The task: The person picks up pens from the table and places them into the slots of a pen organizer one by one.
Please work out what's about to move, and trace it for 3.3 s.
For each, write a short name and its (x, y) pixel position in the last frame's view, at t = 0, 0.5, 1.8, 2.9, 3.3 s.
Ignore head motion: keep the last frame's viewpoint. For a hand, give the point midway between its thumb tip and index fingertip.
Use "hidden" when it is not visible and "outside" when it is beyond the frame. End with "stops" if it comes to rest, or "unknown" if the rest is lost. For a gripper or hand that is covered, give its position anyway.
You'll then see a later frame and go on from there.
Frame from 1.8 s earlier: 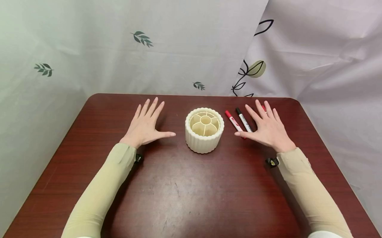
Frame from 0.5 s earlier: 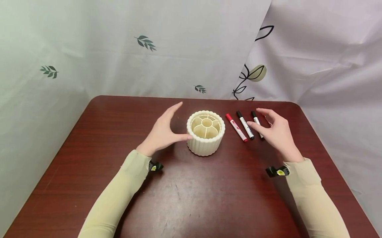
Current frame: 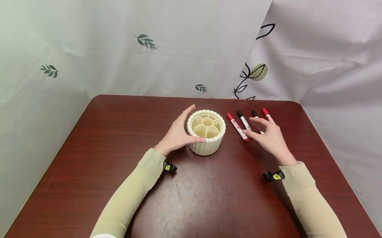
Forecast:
red-capped marker: (238, 127) (238, 127) (235, 123) (246, 107) (240, 112)
right hand: (246, 125) (242, 129) (241, 126) (259, 98) (251, 101)

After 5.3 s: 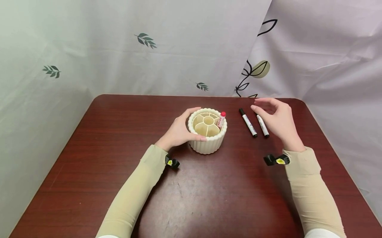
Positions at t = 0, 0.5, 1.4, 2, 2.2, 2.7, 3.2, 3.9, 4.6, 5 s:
black-capped marker: (248, 123) (248, 123) (245, 122) (249, 103) (249, 112) (252, 113) (252, 109) (232, 117) (220, 123) (219, 128)
right hand: (253, 104) (251, 120) (249, 127) (258, 109) (259, 107) (262, 104) (265, 102) (239, 111) (226, 118) (225, 125)

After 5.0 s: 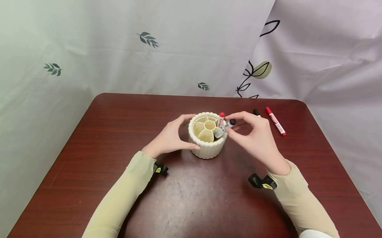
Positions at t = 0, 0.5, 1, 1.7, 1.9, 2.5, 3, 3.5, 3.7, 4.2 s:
cream ribbed pen organizer: (208, 136) (210, 137) (217, 136) (204, 131) stops
black-capped marker: (223, 130) (224, 133) (208, 107) stops
black-capped marker: (257, 114) (257, 114) (257, 114) (257, 114) (257, 114) (257, 114) (260, 123) (262, 119) (262, 114) (254, 113)
left hand: (195, 131) (196, 129) (211, 130) (195, 128) (193, 127) (200, 122) stops
right hand: (227, 125) (226, 129) (238, 123) (266, 115) (266, 118) (265, 128) (265, 133) (270, 125) (271, 120) (267, 117)

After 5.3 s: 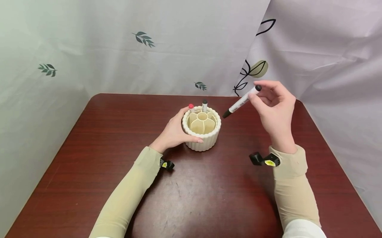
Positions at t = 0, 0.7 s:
black-capped marker: (242, 101) (219, 104)
right hand: (252, 87) (221, 89)

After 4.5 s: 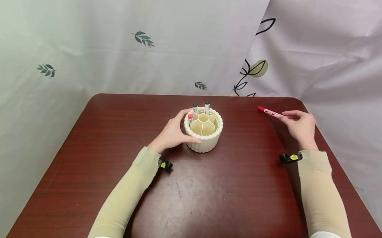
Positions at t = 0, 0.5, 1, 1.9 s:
red-capped marker: (273, 114) (269, 106) (261, 104) (242, 103)
right hand: (282, 114) (280, 104) (273, 98) (255, 90)

